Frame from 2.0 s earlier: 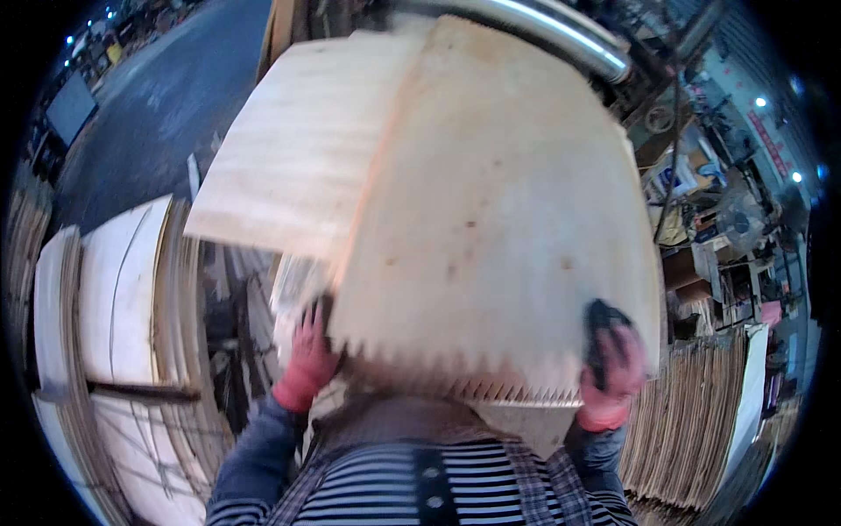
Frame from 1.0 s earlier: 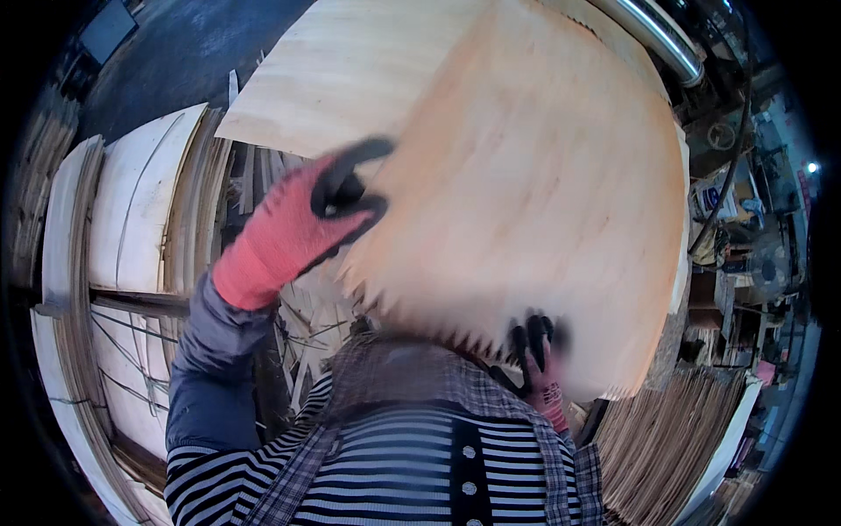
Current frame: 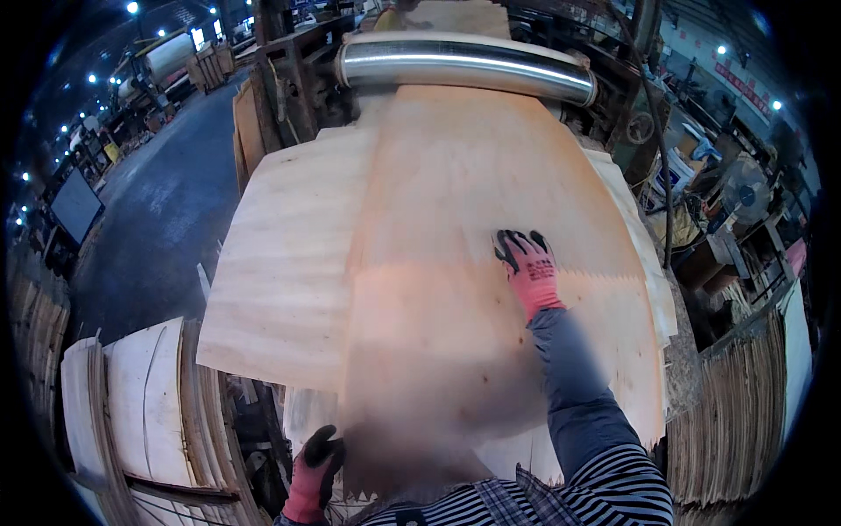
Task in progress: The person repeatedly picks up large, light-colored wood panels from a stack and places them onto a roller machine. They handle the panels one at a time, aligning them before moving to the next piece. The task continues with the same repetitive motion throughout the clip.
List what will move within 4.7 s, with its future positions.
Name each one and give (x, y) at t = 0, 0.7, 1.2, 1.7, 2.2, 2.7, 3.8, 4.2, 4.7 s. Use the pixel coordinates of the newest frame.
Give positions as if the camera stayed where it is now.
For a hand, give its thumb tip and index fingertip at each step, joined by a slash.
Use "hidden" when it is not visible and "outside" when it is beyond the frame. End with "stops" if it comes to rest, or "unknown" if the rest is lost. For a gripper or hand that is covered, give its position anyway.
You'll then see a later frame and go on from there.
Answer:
light wood veneer sheet: (493, 362) (509, 315) (476, 279) (485, 158) hidden hidden hidden hidden hidden
light wood veneer sheet: hidden (334, 362) (334, 362) (489, 341) (436, 374) (446, 345) hidden hidden hidden
light wood veneer sheet: hidden hidden hidden hidden hidden hidden (430, 372) (448, 350) (466, 203)
left hand: (340, 454)/(330, 431) (393, 449)/(395, 402) (378, 473)/(352, 437) (349, 453)/(333, 428) (392, 449)/(382, 410) (360, 454)/(331, 424) (327, 428)/(336, 408) (345, 434)/(360, 422) (342, 439)/(351, 435)
right hand: (507, 267)/(507, 242) (521, 495)/(531, 469) (568, 440)/(592, 405) (485, 303)/(491, 272) (507, 488)/(505, 466) (552, 475)/(572, 439) (530, 474)/(542, 436) (530, 438)/(550, 400) (498, 261)/(516, 234)

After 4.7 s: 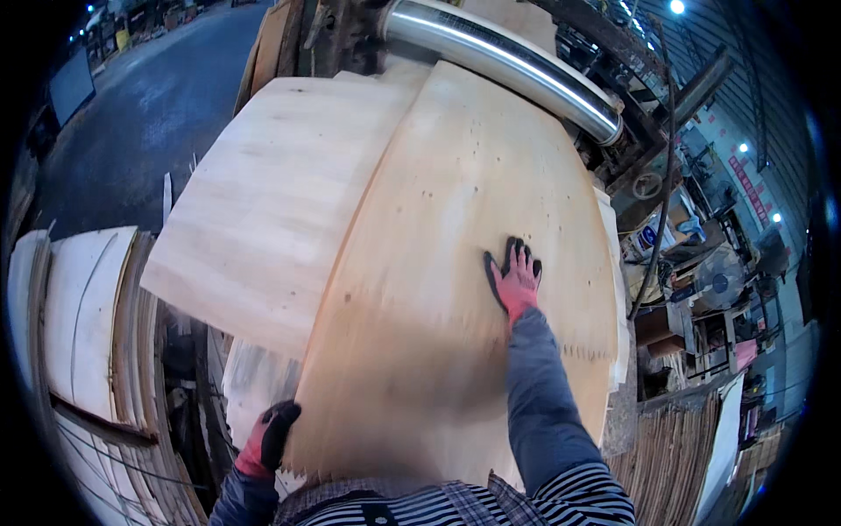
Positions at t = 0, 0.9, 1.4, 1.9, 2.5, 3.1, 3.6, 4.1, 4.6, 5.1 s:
light wood veneer sheet: (440, 394) (450, 325) (487, 223) (512, 135) hidden hidden hidden hidden hidden hidden
light wood veneer sheet: hidden hidden (452, 411) (474, 310) (489, 342) (501, 202) (525, 131) hidden hidden hidden
light wood veneer sheet: hidden hidden hidden hidden (318, 372) (318, 372) (498, 333) (548, 412) (592, 253) (577, 180)
light wood veneer sheet: hidden hidden hidden hidden hidden hidden hidden hidden (467, 430) (489, 341)
left hand: (291, 410)/(299, 406) (319, 422)/(334, 402) (319, 414)/(322, 411) (318, 411)/(322, 408) (359, 469)/(377, 438) (304, 434)/(289, 402) (297, 427)/(288, 398) (304, 442)/(325, 423) (288, 418)/(274, 384) (291, 420)/(280, 390)
right hand: (492, 265)/(516, 245) (480, 461)/(511, 427) (483, 312)/(509, 288) (464, 285)/(490, 250) (501, 498)/(527, 477) (505, 329)/(516, 303) (456, 420)/(469, 393) (490, 517)/(511, 501) (517, 381)/(526, 354) (486, 345)/(504, 311)

